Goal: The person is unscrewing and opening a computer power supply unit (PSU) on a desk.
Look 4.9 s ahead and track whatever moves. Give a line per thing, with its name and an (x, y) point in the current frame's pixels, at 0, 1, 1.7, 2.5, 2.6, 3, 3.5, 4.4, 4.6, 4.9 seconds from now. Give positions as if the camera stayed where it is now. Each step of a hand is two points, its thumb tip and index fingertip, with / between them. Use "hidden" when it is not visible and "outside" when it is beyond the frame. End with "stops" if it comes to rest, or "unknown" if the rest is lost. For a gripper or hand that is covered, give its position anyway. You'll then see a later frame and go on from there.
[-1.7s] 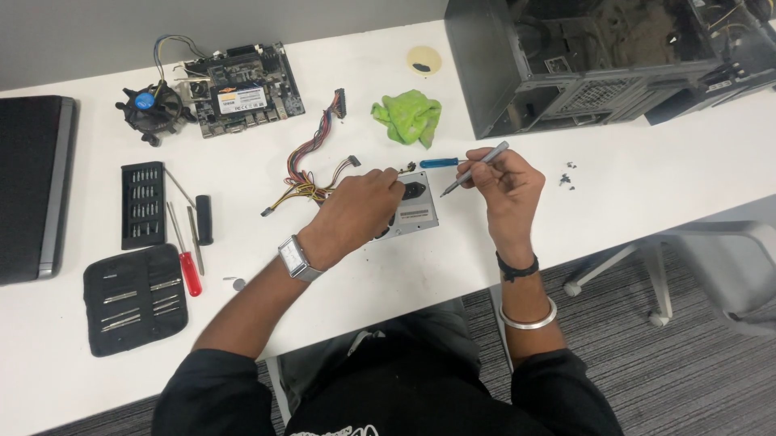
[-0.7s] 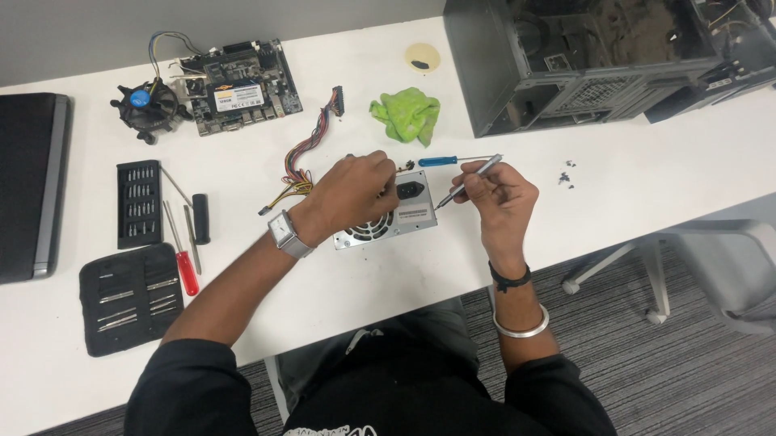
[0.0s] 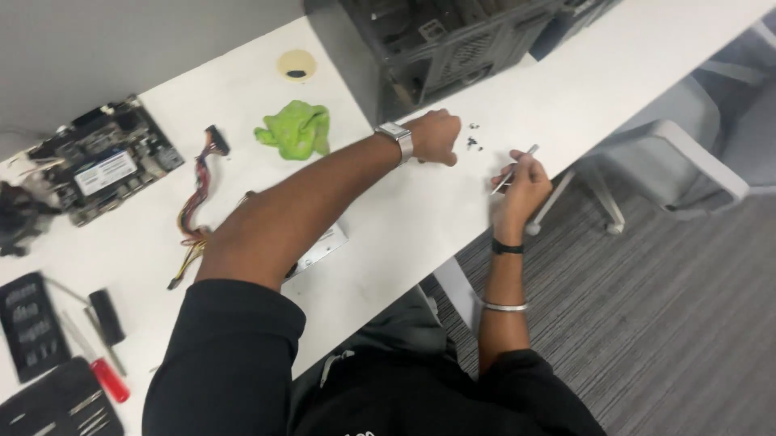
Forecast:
gray metal power supply unit with cables: (309, 242) (309, 242) (286, 234) (285, 232) (284, 233) (275, 245) (247, 254) (267, 224) (265, 217) (261, 206)
silver precision screwdriver: (514, 170) (341, 215) (261, 253) (262, 243) (261, 244) (274, 270) (297, 279) (329, 192) (359, 206) (224, 271)
left hand: (449, 159)/(441, 148) (211, 242)/(215, 228) (277, 291)/(224, 225) (283, 282)/(232, 227) (282, 282)/(230, 227) (275, 320)/(210, 232) (250, 293)/(259, 284) (272, 270)/(212, 211) (271, 262)/(209, 219) (272, 263)/(216, 217)
right hand: (525, 155)/(511, 155) (338, 204)/(325, 198) (250, 265)/(258, 261) (249, 255)/(252, 250) (250, 256)/(252, 252) (252, 270)/(252, 270) (263, 279)/(254, 276) (316, 183)/(318, 192) (342, 193)/(355, 198) (207, 286)/(202, 273)

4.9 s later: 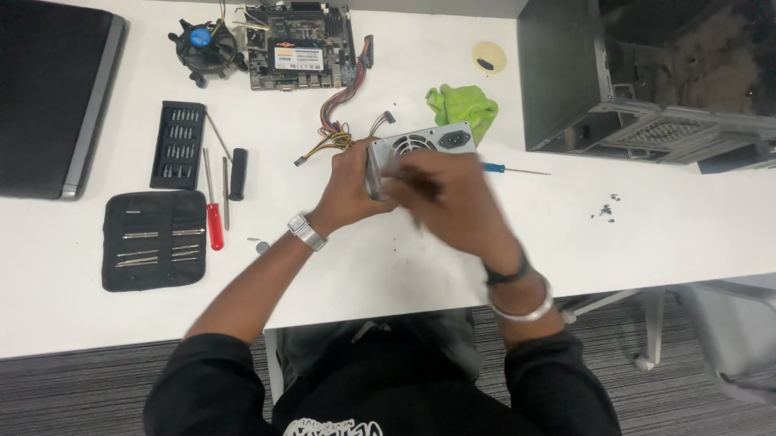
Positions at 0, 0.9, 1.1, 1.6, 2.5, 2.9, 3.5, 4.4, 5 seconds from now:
gray metal power supply unit with cables: (422, 153) (428, 161) stops
silver precision screwdriver: (410, 184) (263, 207) stops
blue-handled screwdriver: (503, 168) (503, 168) (498, 171) (497, 157) (451, 175) (448, 193) (447, 178) (445, 155) (435, 191)
left hand: (395, 205)/(377, 141) (411, 208)/(382, 134) (416, 206)/(391, 140) (415, 207)/(389, 148) (413, 206)/(391, 145) stops
right hand: (389, 188)/(389, 176) (527, 129)/(525, 118) (481, 188)/(490, 167) (513, 148)/(513, 133) (448, 175)/(458, 156) (432, 190)/(450, 181) (462, 161)/(464, 196) (430, 160)/(419, 163) (451, 178)/(447, 206)

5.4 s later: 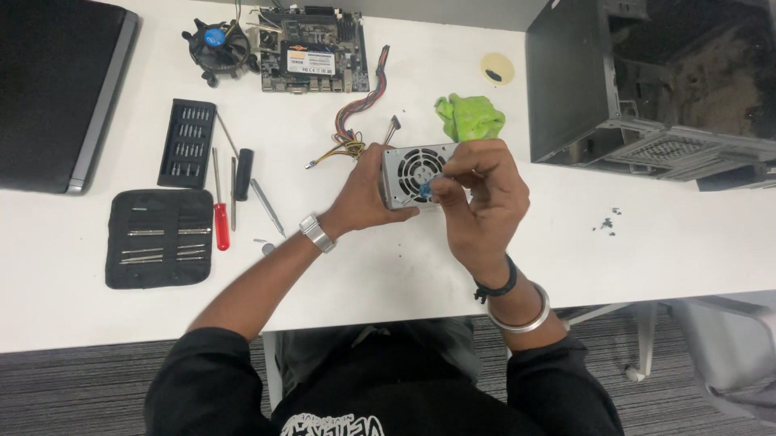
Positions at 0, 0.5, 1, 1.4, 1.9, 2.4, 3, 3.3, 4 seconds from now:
blue-handled screwdriver: (428, 190) (432, 186) (436, 181) (439, 181) (439, 186) (438, 181) (500, 254) (486, 237) (488, 204)
right hand: (432, 173)/(451, 166) (429, 195)/(419, 196) (432, 179)/(446, 166) (452, 164)/(443, 153) (452, 179)/(442, 166) (447, 173)/(437, 152) (406, 213)/(420, 195) (413, 204)/(413, 205) (405, 202)/(407, 194)

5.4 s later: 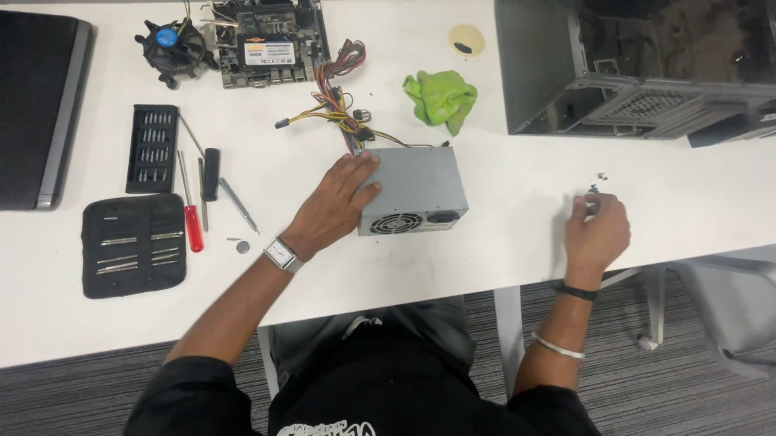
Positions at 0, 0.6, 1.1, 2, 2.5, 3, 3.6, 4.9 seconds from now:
gray metal power supply unit with cables: (410, 189) (409, 195) (414, 189) (407, 185) (397, 200) (390, 204) stops
blue-handled screwdriver: hidden (459, 232) (472, 237) (474, 240) (476, 203) (496, 205) (451, 200) (447, 147)
left hand: (356, 203)/(375, 186) (350, 171)/(341, 169) (380, 182)/(366, 151) (348, 143)/(361, 140) (370, 109)/(355, 115) (357, 140)/(326, 178) (432, 225)/(440, 214) (418, 168)/(434, 173)
right hand: (577, 201)/(588, 204) (418, 229)/(460, 184) (439, 223)/(470, 179) (430, 236)/(475, 180) (441, 197)/(448, 180) (522, 155)/(515, 179) (487, 161)/(472, 191) (475, 94)/(452, 124)

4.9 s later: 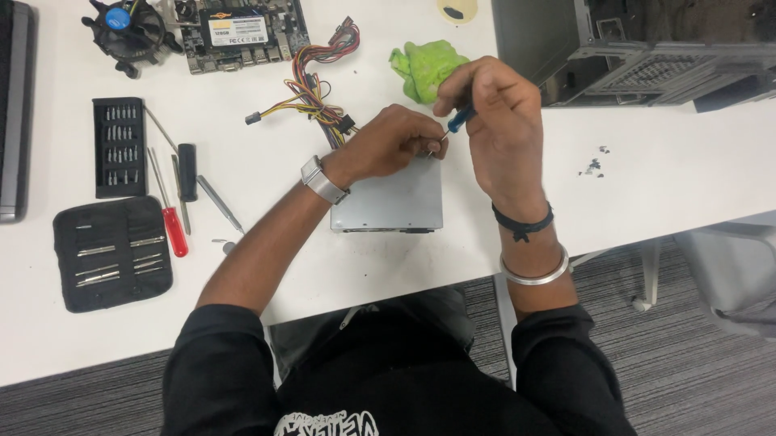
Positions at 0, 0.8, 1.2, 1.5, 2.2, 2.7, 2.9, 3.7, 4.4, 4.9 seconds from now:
blue-handled screwdriver: (452, 127) (446, 123) (443, 121) (443, 129) (468, 115) (459, 119) (461, 108) (470, 108) (423, 82) (373, 74)
left hand: (415, 146)/(433, 151) (411, 163)/(417, 162) (439, 142)/(443, 141) (445, 150)/(443, 140) (475, 130)/(481, 106) (478, 129)/(451, 89) (467, 132)/(457, 119) (475, 126)/(455, 100) (458, 82)/(440, 65) (404, 66)/(389, 70)
right hand: (483, 65)/(456, 100) (445, 154)/(481, 163) (464, 90)/(456, 75) (455, 108)/(449, 102) (475, 100)/(468, 92) (467, 98)/(466, 83) (466, 98)/(453, 79) (473, 93)/(490, 58) (475, 89)/(478, 72) (434, 147)/(439, 147)

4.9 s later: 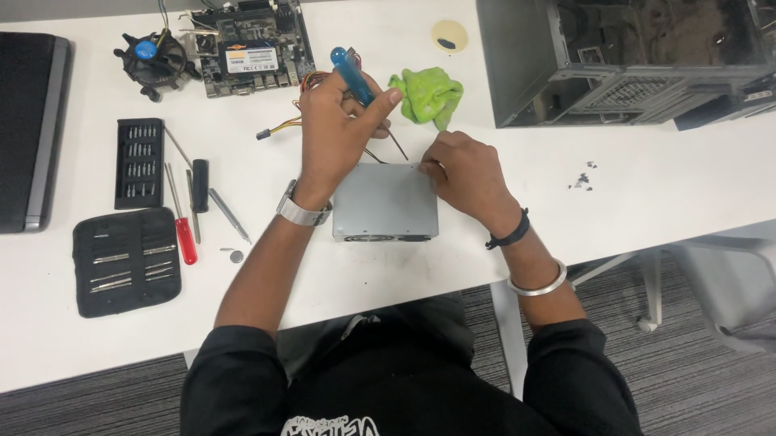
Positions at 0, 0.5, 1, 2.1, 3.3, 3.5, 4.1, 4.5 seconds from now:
blue-handled screwdriver: (367, 101) (366, 96) (386, 115) (443, 189) (450, 194) (449, 194) (444, 210) (440, 201)
left hand: (395, 93)/(382, 97) (394, 94)/(380, 97) (413, 115)/(402, 114) (447, 207)/(456, 195) (430, 215)/(434, 219) (430, 216)/(432, 219) (435, 231)/(440, 220) (452, 224)/(448, 216)
right hand: (426, 167)/(431, 167) (543, 154)/(538, 153) (565, 185)/(566, 180) (443, 172)/(455, 157) (445, 166)/(470, 172) (443, 170)/(469, 174) (446, 196)/(443, 188) (447, 205)/(446, 177)

